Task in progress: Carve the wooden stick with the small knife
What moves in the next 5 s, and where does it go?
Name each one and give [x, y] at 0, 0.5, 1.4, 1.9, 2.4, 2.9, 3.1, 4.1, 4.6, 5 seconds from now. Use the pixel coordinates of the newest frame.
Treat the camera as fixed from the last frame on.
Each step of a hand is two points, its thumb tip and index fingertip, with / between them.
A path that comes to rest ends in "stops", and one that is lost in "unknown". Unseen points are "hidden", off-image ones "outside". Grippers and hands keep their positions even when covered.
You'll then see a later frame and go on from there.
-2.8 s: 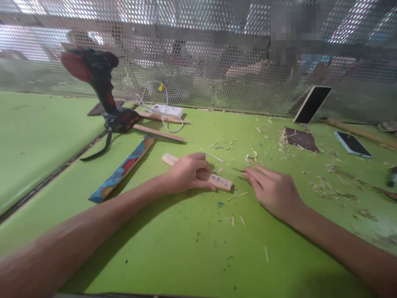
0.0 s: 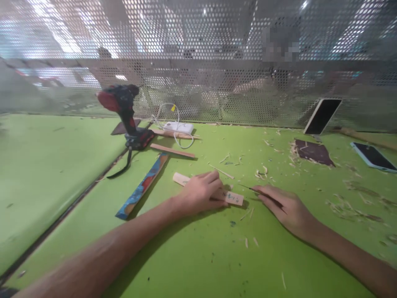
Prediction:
flat wooden stick with printed characters: [208, 190] [210, 191] [211, 191] [202, 187] [203, 203] [208, 210] [211, 209] [215, 189] [214, 184] [212, 184]
small carving knife: [258, 192] [253, 194] [257, 191] [268, 192] [282, 195] [281, 198] [280, 199] [232, 182] [230, 183] [227, 178]
left hand: [227, 203]/[219, 192] [228, 206]/[221, 193] [229, 204]/[224, 194] [213, 186]/[210, 184] [223, 188]/[218, 188] [228, 188]/[229, 188] [229, 186]/[228, 188] [234, 187]/[226, 193] [232, 185]/[224, 194] [229, 179]/[223, 194]
right hand: [263, 197]/[249, 190] [262, 198]/[249, 192] [263, 199]/[254, 191] [267, 195]/[260, 194] [272, 191]/[278, 203] [269, 192]/[281, 206] [271, 194]/[281, 210] [239, 181]/[232, 185] [239, 181]/[234, 184] [239, 175]/[233, 182]

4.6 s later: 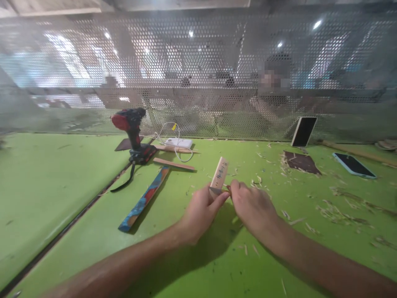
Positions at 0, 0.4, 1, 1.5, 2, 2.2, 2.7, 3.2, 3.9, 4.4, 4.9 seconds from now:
small carving knife: [226, 192] [223, 187] [227, 187] [227, 188] [227, 187] [229, 179] [226, 188] [227, 189] [229, 192] stops
left hand: [228, 192]/[221, 201] [225, 187]/[221, 201] [226, 189]/[220, 202] [227, 190]/[217, 207] [227, 189]/[217, 205] [224, 186]/[214, 200] [226, 188]/[218, 200] [227, 189]/[218, 203] [228, 194]/[220, 208] [228, 193]/[217, 208] [231, 191]/[221, 203]
right hand: [235, 189]/[230, 194] [234, 183]/[229, 191] [238, 186]/[235, 191] [237, 186]/[233, 192] [228, 190]/[226, 193] [234, 186]/[225, 185] [237, 192]/[225, 189] [240, 195]/[228, 189] [239, 196]/[229, 192] [240, 198]/[232, 191] [241, 199]/[236, 191]

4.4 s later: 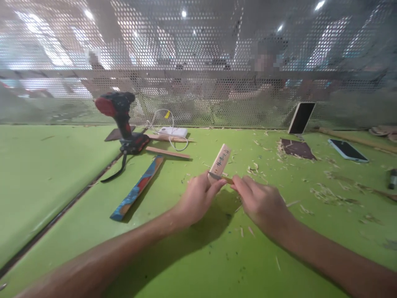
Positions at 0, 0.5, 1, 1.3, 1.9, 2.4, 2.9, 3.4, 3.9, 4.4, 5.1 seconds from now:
left hand: [225, 179]/[214, 194] [229, 177]/[218, 189] [226, 177]/[217, 189] [226, 178]/[218, 190] [228, 177]/[215, 189] [231, 174]/[217, 187] [226, 174]/[217, 187] [227, 176]/[218, 187] [229, 174]/[220, 186] [226, 175]/[221, 185] [226, 174]/[216, 183]

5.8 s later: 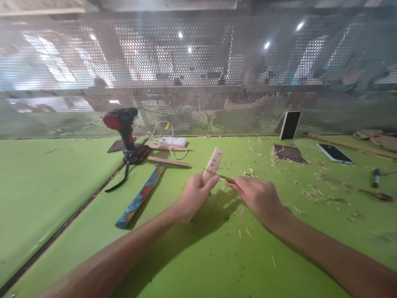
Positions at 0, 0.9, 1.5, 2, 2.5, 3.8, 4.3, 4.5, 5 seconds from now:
right hand: [231, 182]/[234, 186] [234, 182]/[223, 177] [234, 181]/[225, 177] [233, 181]/[224, 177] [235, 182]/[225, 177] stops

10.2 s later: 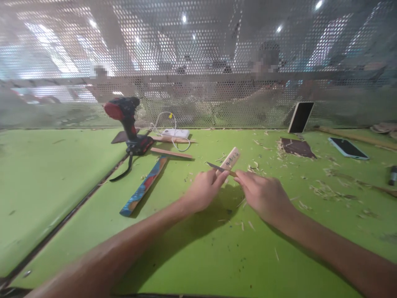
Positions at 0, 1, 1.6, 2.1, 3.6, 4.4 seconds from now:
flat wooden stick with printed characters: [220, 175] [216, 173] [217, 172] [216, 170] [215, 170] [212, 172]

